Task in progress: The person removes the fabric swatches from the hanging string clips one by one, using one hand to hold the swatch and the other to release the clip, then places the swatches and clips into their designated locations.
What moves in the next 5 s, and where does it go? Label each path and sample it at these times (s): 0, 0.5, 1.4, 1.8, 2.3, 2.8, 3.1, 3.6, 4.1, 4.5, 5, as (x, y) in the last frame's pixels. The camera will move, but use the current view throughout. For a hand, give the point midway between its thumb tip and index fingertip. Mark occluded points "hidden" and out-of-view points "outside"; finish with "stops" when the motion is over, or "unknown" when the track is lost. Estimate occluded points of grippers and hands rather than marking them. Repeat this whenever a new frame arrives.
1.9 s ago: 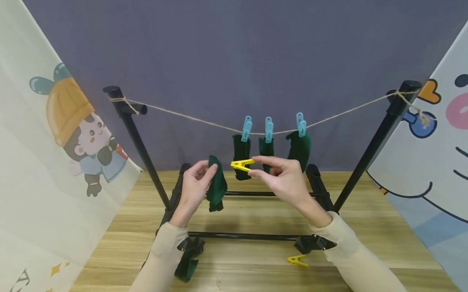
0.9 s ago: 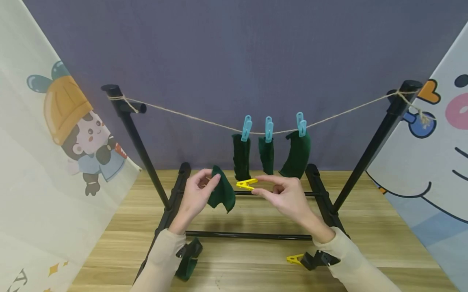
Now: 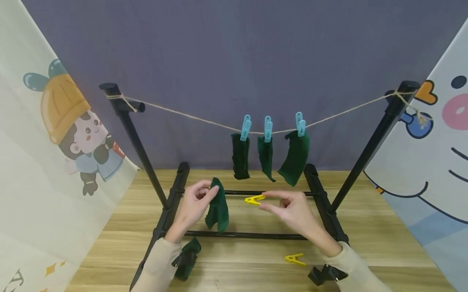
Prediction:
dark green fabric swatch: (219, 205) (215, 214) (206, 223) (205, 226) (201, 229) (196, 237) (193, 250) (188, 260) stops
yellow clothespin: (254, 200) (258, 208) (266, 220) (268, 225) (270, 233) (272, 244) (275, 250) (275, 252) stops
left hand: (220, 190) (217, 196) (212, 202) (212, 206) (207, 209) (206, 218) (207, 230) (203, 247) (203, 242) (204, 233) (207, 226)
right hand: (263, 203) (266, 211) (274, 222) (276, 228) (278, 236) (279, 247) (281, 252) (284, 256) (286, 250) (287, 242) (289, 232)

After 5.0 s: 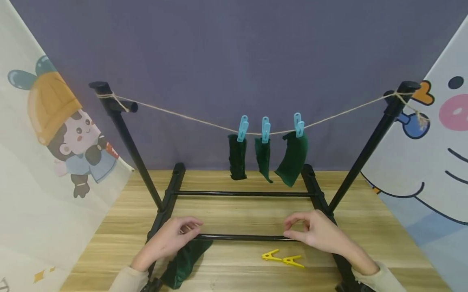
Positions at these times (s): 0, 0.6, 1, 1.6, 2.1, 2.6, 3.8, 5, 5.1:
left hand: (204, 229) (203, 223) (203, 218) (213, 212) (217, 201) (218, 196) (224, 180) (233, 171) (233, 171)
right hand: (287, 234) (287, 223) (287, 216) (281, 199) (277, 187) (276, 180) (270, 156) (253, 133) (254, 131)

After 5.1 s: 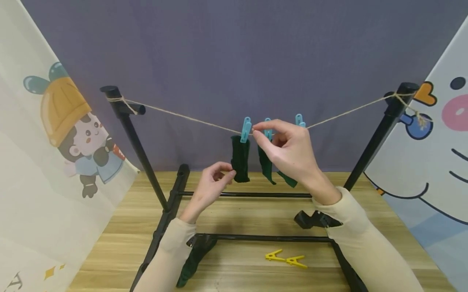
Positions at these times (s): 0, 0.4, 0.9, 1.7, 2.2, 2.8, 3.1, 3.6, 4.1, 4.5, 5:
dark green fabric swatch: (240, 159) (240, 159) (241, 158) (242, 163) (238, 163) (240, 161) (238, 164) (234, 165) (232, 167) (229, 169) (227, 173)
light blue clothespin: (246, 130) (246, 130) (246, 130) (246, 133) (247, 133) (248, 131) (250, 127) (256, 123) (260, 126) (262, 132) (262, 143)
left hand: (237, 172) (236, 171) (239, 163) (243, 154) (241, 152) (240, 151) (239, 152) (235, 154) (232, 157) (229, 160) (226, 163)
right hand: (256, 132) (254, 126) (250, 121) (249, 127) (250, 129) (254, 126) (258, 123) (264, 120) (271, 123) (274, 130) (274, 141)

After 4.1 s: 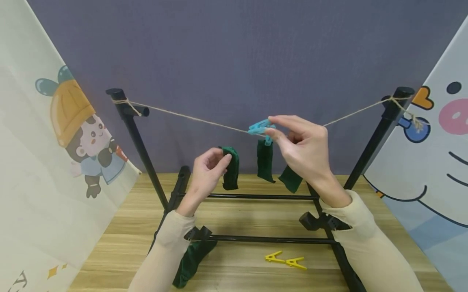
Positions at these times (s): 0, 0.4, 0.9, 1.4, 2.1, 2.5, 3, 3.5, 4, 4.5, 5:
dark green fabric swatch: (231, 168) (229, 170) (226, 173) (226, 178) (225, 185) (224, 193) (221, 198) (218, 204) (216, 215) (213, 222) (208, 232)
light blue clothespin: (259, 127) (260, 133) (260, 144) (262, 153) (264, 164) (267, 172) (271, 180) (275, 190) (279, 198) (281, 210) (281, 230)
left hand: (232, 158) (229, 161) (226, 164) (226, 169) (226, 177) (225, 182) (223, 186) (220, 192) (221, 201) (218, 210) (214, 221)
right hand: (269, 125) (272, 132) (272, 143) (273, 152) (275, 164) (278, 171) (281, 181) (284, 190) (289, 198) (291, 211) (290, 231)

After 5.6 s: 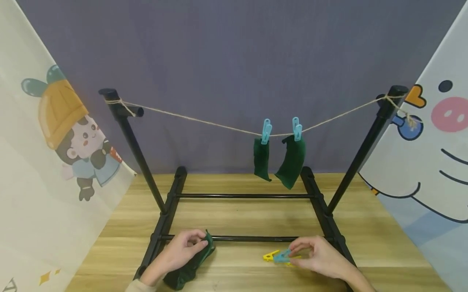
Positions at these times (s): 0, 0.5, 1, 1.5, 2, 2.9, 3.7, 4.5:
dark green fabric swatch: (200, 255) (192, 263) (193, 262) (192, 269) stops
light blue clothespin: (283, 256) (282, 267) (282, 270) stops
left hand: (209, 245) (205, 253) (202, 249) (204, 237) (209, 230) (220, 215) (227, 202) (246, 171)
right hand: (293, 259) (294, 271) (295, 273) (296, 246) (298, 228) (297, 192) (296, 169) (276, 122)

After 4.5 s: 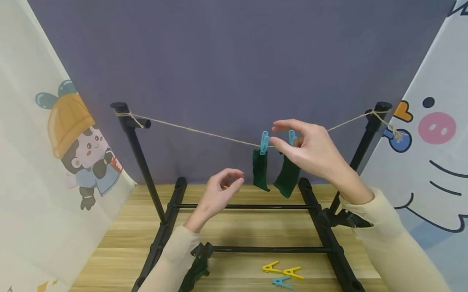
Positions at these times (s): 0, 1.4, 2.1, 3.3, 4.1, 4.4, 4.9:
dark green fabric swatch: (260, 170) (258, 167) (257, 163) (248, 167) (243, 171) (241, 173) (240, 176)
light blue clothespin: (264, 143) (267, 142) (269, 137) (279, 140) (282, 153) (284, 157) (284, 164)
left hand: (245, 179) (261, 158) (257, 154) (248, 158) (244, 165) (243, 167) (240, 173)
right hand: (274, 133) (270, 136) (276, 130) (289, 134) (293, 151) (295, 155) (295, 163)

